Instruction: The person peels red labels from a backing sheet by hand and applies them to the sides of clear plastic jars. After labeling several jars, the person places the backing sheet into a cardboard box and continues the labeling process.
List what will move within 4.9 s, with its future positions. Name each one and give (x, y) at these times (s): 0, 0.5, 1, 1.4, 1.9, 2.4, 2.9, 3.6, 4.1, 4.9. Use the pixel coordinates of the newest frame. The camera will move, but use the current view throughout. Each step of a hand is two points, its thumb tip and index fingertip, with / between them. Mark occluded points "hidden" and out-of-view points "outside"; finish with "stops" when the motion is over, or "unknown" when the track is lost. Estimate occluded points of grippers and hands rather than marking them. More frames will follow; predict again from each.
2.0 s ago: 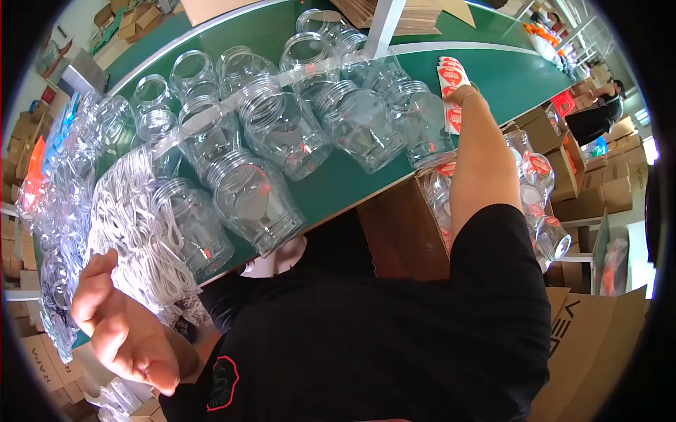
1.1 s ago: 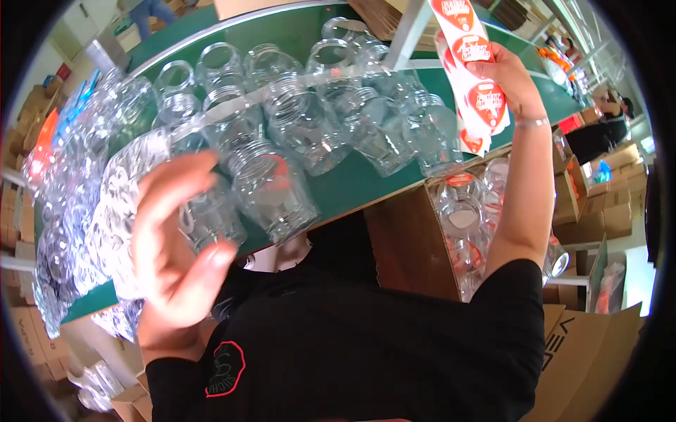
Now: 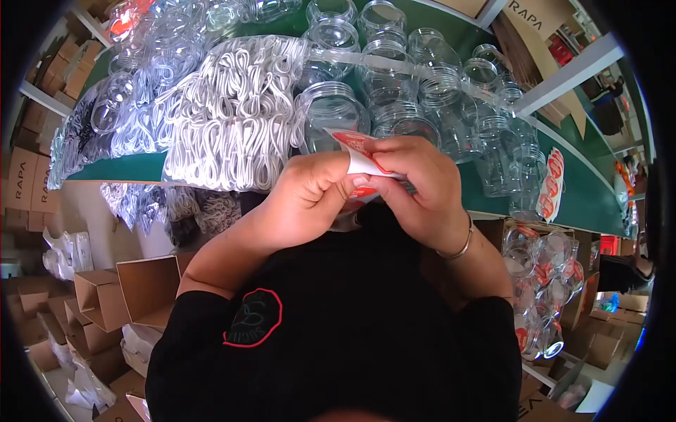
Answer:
white backing strip of red labels: (361, 167) (368, 169) (355, 195) (376, 208) (374, 216) (330, 159) (317, 143) (270, 148) (278, 134) (286, 147)
red teardrop label: (354, 141) (345, 133) (360, 116) (411, 98) (329, 117) hidden hidden (321, 113) stops
red teardrop label: (388, 164) (363, 184) (352, 201) (357, 231) (349, 238) (320, 184) (314, 130) (285, 133) (282, 108) (285, 125)
left hand: (353, 181)/(373, 176) (340, 181)/(370, 168) (353, 184)/(380, 135) (354, 212)/(387, 167) (345, 226)/(383, 185) (316, 178)/(309, 113) (304, 159)/(284, 95) (273, 156)/(251, 97) (271, 134)/(257, 84) (276, 146)/(271, 100)
right hand: (373, 180)/(373, 155) (397, 144)/(387, 135) (368, 178)/(363, 141) (448, 95)/(435, 86) (342, 100)/(341, 101) (360, 86)/(365, 88) (350, 83)/(350, 88) (292, 153)/(282, 135) (295, 128)/(286, 115) (303, 126)/(297, 126)

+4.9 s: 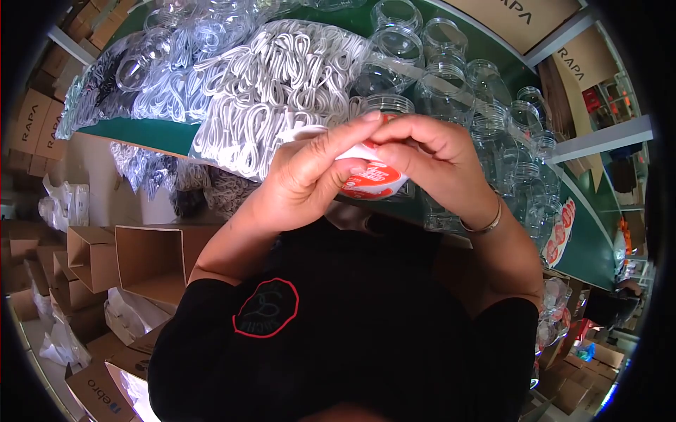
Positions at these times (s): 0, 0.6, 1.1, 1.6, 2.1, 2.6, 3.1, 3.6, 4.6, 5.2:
white backing strip of red labels: (368, 167) (323, 133) (295, 105) (298, 107) (307, 98) (361, 116) (348, 155) (354, 153) hidden (332, 146)
red teardrop label: (372, 143) outside outside (393, 3) (399, 5) stops
red teardrop label: hidden hidden hidden hidden (320, 119) (360, 90) (337, 98) (345, 94) (397, 33) (399, 43)
left hand: (357, 163)/(372, 117) (304, 171)/(299, 114) (282, 153)/(281, 110) (286, 153)/(283, 102) (301, 107)/(279, 52) (328, 122)/(337, 105) (331, 126)/(343, 124) (341, 141)/(354, 141) unknown
right hand: (386, 148)/(378, 145) outside (403, 2)/(404, 3) (395, 9)/(400, 10) (340, 81)/(350, 94) (407, 62)/(407, 59) (356, 139)/(356, 116) (389, 115)/(380, 112) (398, 41)/(403, 39) (353, 70)/(354, 88)

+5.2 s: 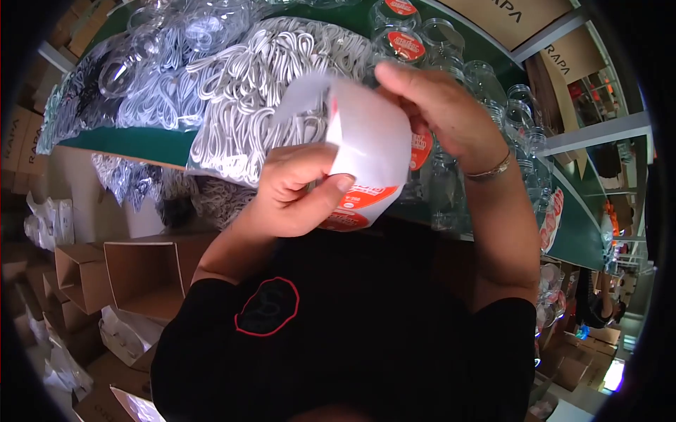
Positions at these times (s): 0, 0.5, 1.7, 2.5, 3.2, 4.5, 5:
white backing strip of red labels: (367, 158) (337, 147) (378, 217) (380, 172) (347, 122) (362, 121) (406, 151)
red teardrop label: hidden (330, 75) (397, 205) (421, 122) (459, 26) (460, 30) (471, 46)
red teardrop label: hidden hidden hidden (362, 195) (340, 153) (352, 143) (410, 115)
left hand: (343, 179)/(353, 169) (317, 193)/(311, 174) (363, 200)/(391, 169) (348, 198)/(371, 157) (333, 163)/(332, 116) (350, 148)/(344, 90) (388, 143)/(386, 99)
right hand: (387, 80)/(381, 96) (426, 122)/(416, 99) (403, 189)/(396, 187) (465, 127)/(452, 120) (469, 35)/(470, 34) (460, 25)/(454, 31) (455, 98)/(447, 92)

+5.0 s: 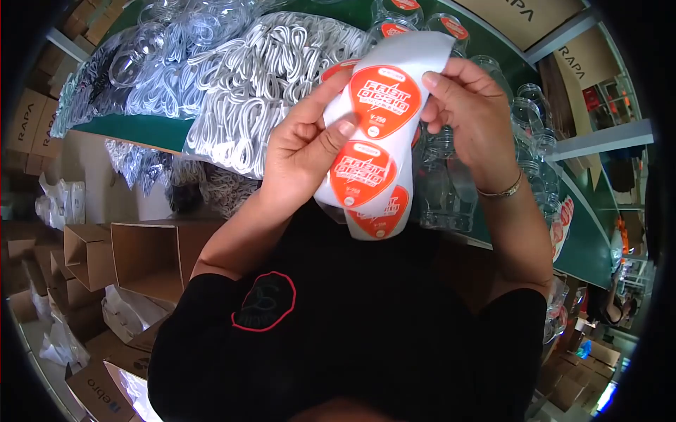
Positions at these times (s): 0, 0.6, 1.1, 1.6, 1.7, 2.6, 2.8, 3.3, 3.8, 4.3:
white backing strip of red labels: (375, 137) (375, 165) (399, 195) (381, 182) (383, 180) (406, 190) (404, 196) (393, 195) (396, 190) (399, 187)
red teardrop label: (383, 100) (373, 124) (410, 167) (482, 184) (480, 176) (468, 180) stops
red teardrop label: (361, 172) (383, 187) (386, 226) (373, 213) (375, 215) (401, 223) (399, 230) (390, 230) (390, 228) (393, 218)
left hand: (352, 128)/(352, 84) (372, 163)/(385, 159) (371, 208)/(383, 204) (353, 183)/(365, 172) (356, 187)/(369, 176) (379, 196)/(392, 187) (379, 205)/(390, 198) (370, 210)/(384, 200) (370, 207)/(384, 198) (373, 199)/(387, 183)
right hand: (432, 81)/(424, 76) (403, 165)/(400, 149) (444, 206)/(435, 198) (486, 215)/(492, 208) (479, 205)/(487, 199) (486, 208)/(492, 199) (499, 185)/(499, 174) (476, 202)/(481, 186) (471, 207)/(474, 193) (494, 175)/(491, 165)

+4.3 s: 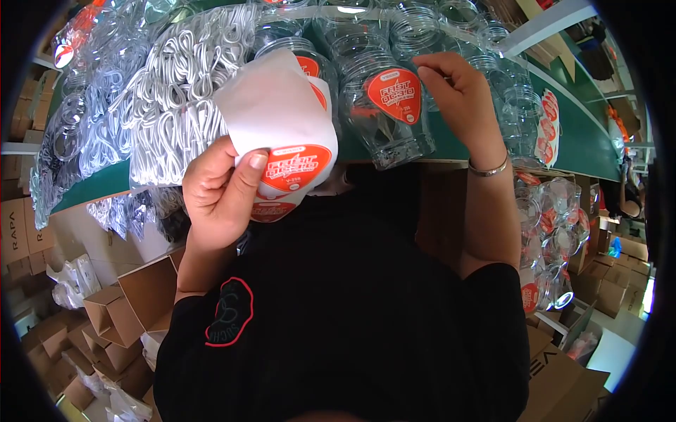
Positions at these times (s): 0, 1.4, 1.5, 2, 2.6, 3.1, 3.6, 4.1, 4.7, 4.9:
white backing strip of red labels: (285, 132) (302, 124) (302, 125) (299, 124) (304, 123) (302, 125) (301, 123) (301, 125) (311, 76) (298, 84)
red teardrop label: (395, 95) (402, 102) (401, 103) (402, 104) (411, 92) (412, 97) (401, 100) (402, 97) (392, 98) (392, 98)
red teardrop label: (294, 168) hidden hidden hidden hidden hidden hidden hidden (320, 51) (300, 51)
left hand: (260, 157)/(269, 134) (356, 98)/(356, 74) (355, 100)/(356, 75) (357, 102)/(355, 75) (363, 103)/(365, 71) (365, 102)/(370, 70) (356, 109)/(383, 70) (355, 105)/(371, 65) (322, 33)/outside (277, 52)/outside
right hand: (428, 77)/(421, 68) (411, 85)/(408, 88) (411, 87)/(407, 89) (411, 91)/(409, 89) (417, 78)/(422, 75) (408, 80)/(409, 75) (402, 89)/(402, 79) (406, 100)/(404, 74) (376, 34)/(366, 35) (350, 23)/(347, 27)

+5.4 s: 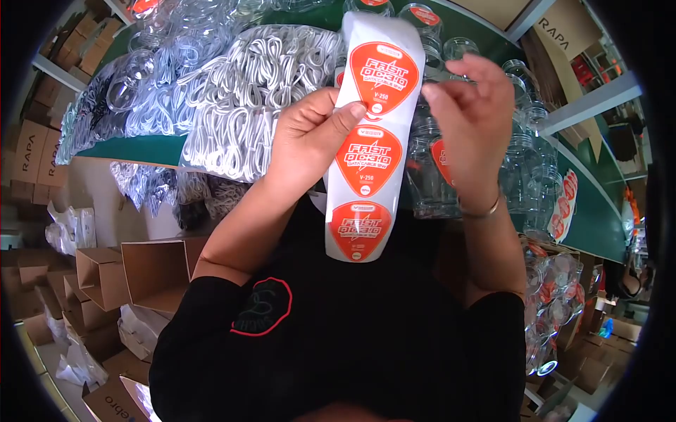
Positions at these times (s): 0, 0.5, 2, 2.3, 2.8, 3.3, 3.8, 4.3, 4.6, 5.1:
white backing strip of red labels: (370, 142) (359, 144) (346, 137) (340, 143) (342, 141) (345, 145) (371, 120) (351, 139) (346, 143) (371, 175)
red teardrop label: (382, 77) (357, 109) (449, 57) (432, 57) (430, 61) (427, 62) (431, 68) stops
left hand: (356, 115)/(368, 105) (357, 147)/(372, 147) (317, 149)/(337, 150) (310, 152)/(332, 148) (317, 148)/(340, 140) (321, 152)/(338, 151) (353, 172)/(357, 174) (328, 146)/(326, 132) (332, 140)/(332, 119) (369, 167)/(388, 140)
right hand: (437, 83)/(448, 73) (381, 147)/(378, 128) (472, 79)/(467, 74) (447, 74)/(447, 68) (443, 77)/(442, 71) (437, 88)/(441, 78) (437, 96)/(431, 81) (374, 165)/(362, 123) (387, 172)/(382, 134) (387, 174)/(388, 158)

